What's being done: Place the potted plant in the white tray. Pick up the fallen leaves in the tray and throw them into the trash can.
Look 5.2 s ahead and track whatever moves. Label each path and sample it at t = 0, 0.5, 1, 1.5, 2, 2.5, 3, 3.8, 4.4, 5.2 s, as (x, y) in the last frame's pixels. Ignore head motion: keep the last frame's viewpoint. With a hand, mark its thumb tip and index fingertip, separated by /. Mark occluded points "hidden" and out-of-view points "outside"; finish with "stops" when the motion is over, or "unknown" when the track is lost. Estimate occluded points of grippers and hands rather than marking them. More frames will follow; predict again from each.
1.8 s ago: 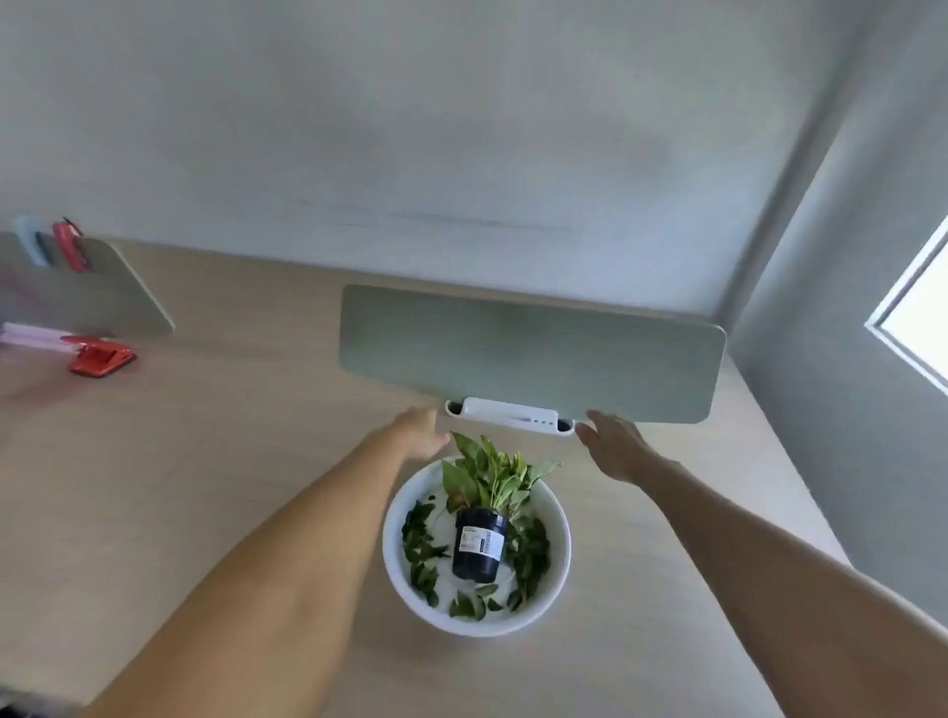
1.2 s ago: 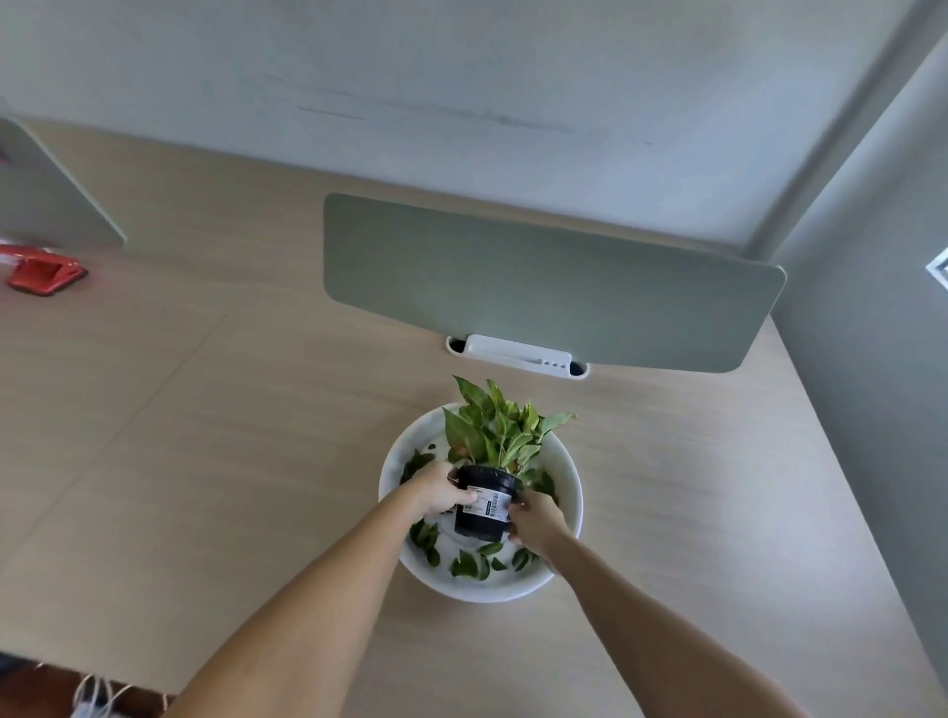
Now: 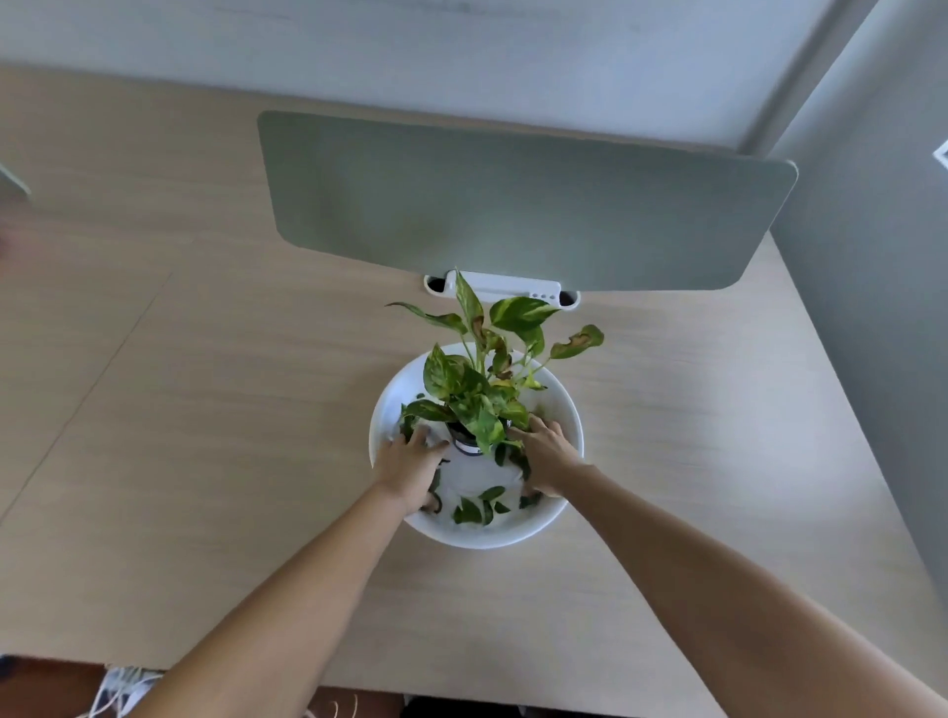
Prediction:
bunch of loose green leaves: (430, 481) (425, 454) (621, 569) outside outside hidden hidden hidden hidden hidden
bunch of loose green leaves: (517, 452) (537, 439) (646, 495) outside outside hidden hidden hidden hidden hidden
small bunch of green leaves: (477, 508) (477, 508) (477, 508) (477, 508) (477, 508) (477, 508) (477, 508) (477, 508) (465, 509) (449, 480)
small bunch of green leaves: hidden hidden (525, 499) (525, 499) (525, 499) (525, 499) (525, 499) (525, 499) (512, 500) (519, 479)
left hand: (432, 502)/(445, 447) (444, 456)/(437, 447) (578, 525)/(583, 519) outside outside outside (770, 590)/(778, 621) (421, 412)/(436, 411) (469, 497)/(437, 472) (459, 492)/(455, 485)
right hand: (522, 489)/(504, 427) (535, 440)/(534, 430) (665, 513)/(660, 499) outside outside outside (857, 626)/(825, 604) (537, 442)/(523, 420) (524, 480)/(504, 472) (519, 491)/(517, 480)

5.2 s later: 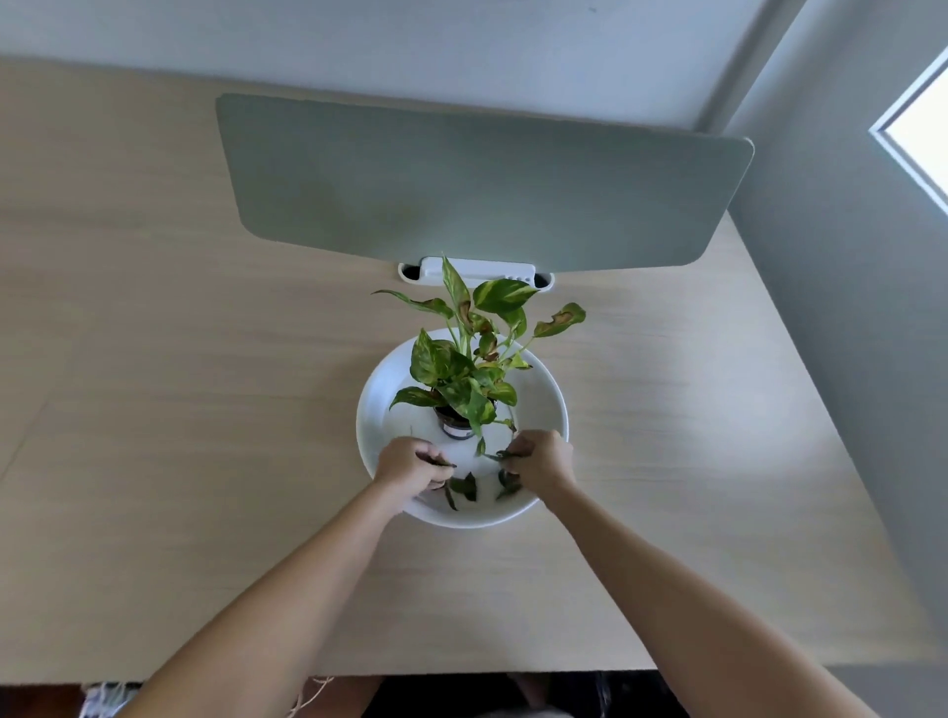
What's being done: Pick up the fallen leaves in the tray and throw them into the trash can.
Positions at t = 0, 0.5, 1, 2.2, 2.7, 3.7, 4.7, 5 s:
small bunch of green leaves: (440, 463) (527, 484) (773, 679) (635, 692) (635, 692) hidden hidden hidden
small bunch of green leaves: (507, 457) (600, 472) (808, 690) (649, 687) (649, 687) hidden hidden hidden
few green leaf scraps: hidden hidden (457, 498) (457, 498) (457, 498) (457, 498) (442, 485) (441, 489)
left hand: (450, 474)/(446, 468) (540, 492)/(542, 484) outside outside/(811, 706) (702, 583)/(709, 585) (481, 484)/(424, 479) (426, 485)/(429, 484) (453, 473)/(420, 454)
right hand: (509, 469)/(506, 458) (608, 490)/(623, 491) outside outside (788, 577)/(775, 562) (495, 445)/(507, 426) (474, 441)/(480, 443) (501, 478)/(515, 456)

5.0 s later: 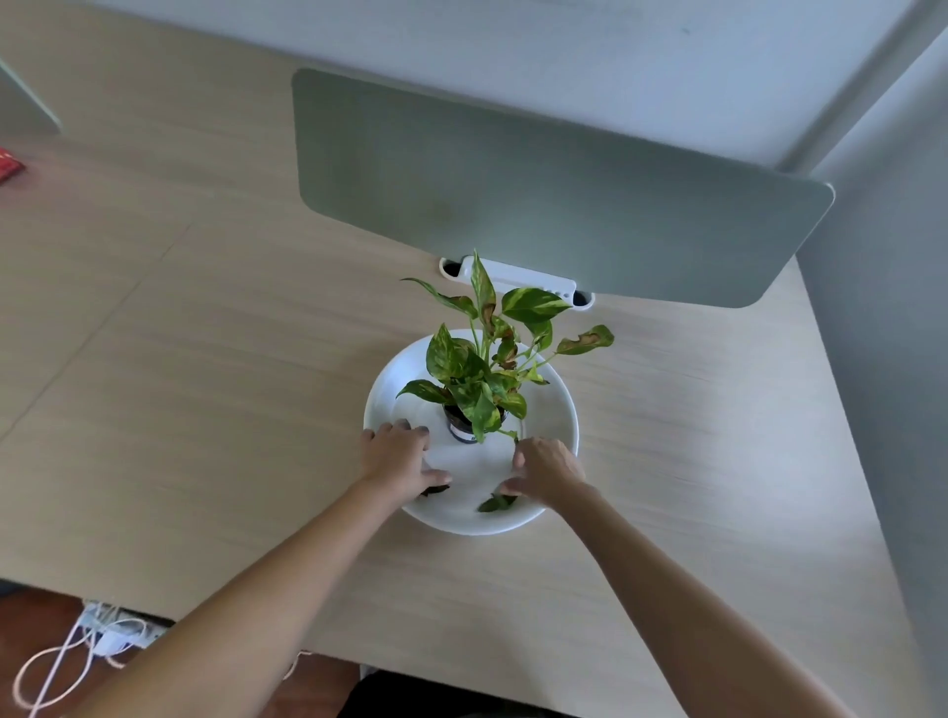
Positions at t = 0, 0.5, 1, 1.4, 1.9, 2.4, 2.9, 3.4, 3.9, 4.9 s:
few green leaf scraps: (436, 489) (440, 484) (414, 430) (427, 460) (426, 465) (450, 469) (450, 485) (451, 468) (607, 567) outside
few green leaf scraps: (496, 502) (500, 489) (504, 474) (506, 505) (501, 495) (565, 483) (534, 488) (508, 493) (755, 640) outside
left hand: (450, 475)/(423, 449) (420, 484)/(430, 487) (428, 434)/(416, 425) (439, 463)/(427, 457) (439, 467)/(427, 462) (461, 475)/(451, 466) (461, 485)/(448, 477) (460, 473)/(450, 465) (609, 568)/(603, 556) outside
right hand: (498, 490)/(517, 472) (508, 491)/(498, 489) (514, 475)/(524, 467) (514, 484)/(504, 480) (515, 486)/(509, 488) (567, 494)/(570, 481) (531, 485)/(519, 481) (518, 492)/(516, 495) (720, 616)/(722, 620) outside

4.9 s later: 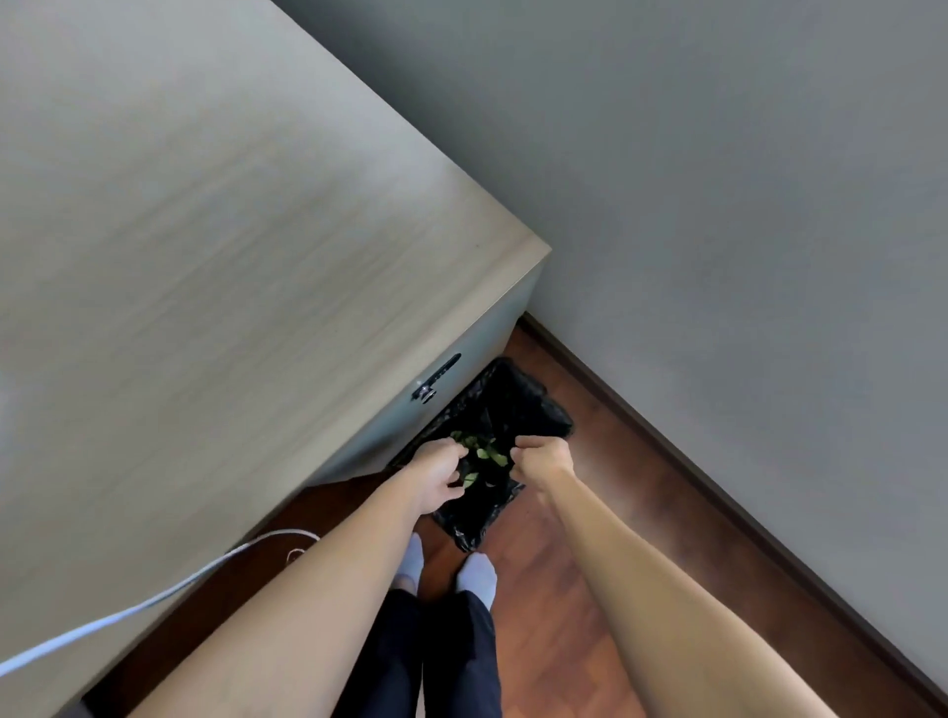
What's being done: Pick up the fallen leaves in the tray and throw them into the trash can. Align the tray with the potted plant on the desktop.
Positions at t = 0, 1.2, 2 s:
left hand: (465, 454)/(455, 445) outside outside
right hand: (514, 455)/(515, 443) outside outside

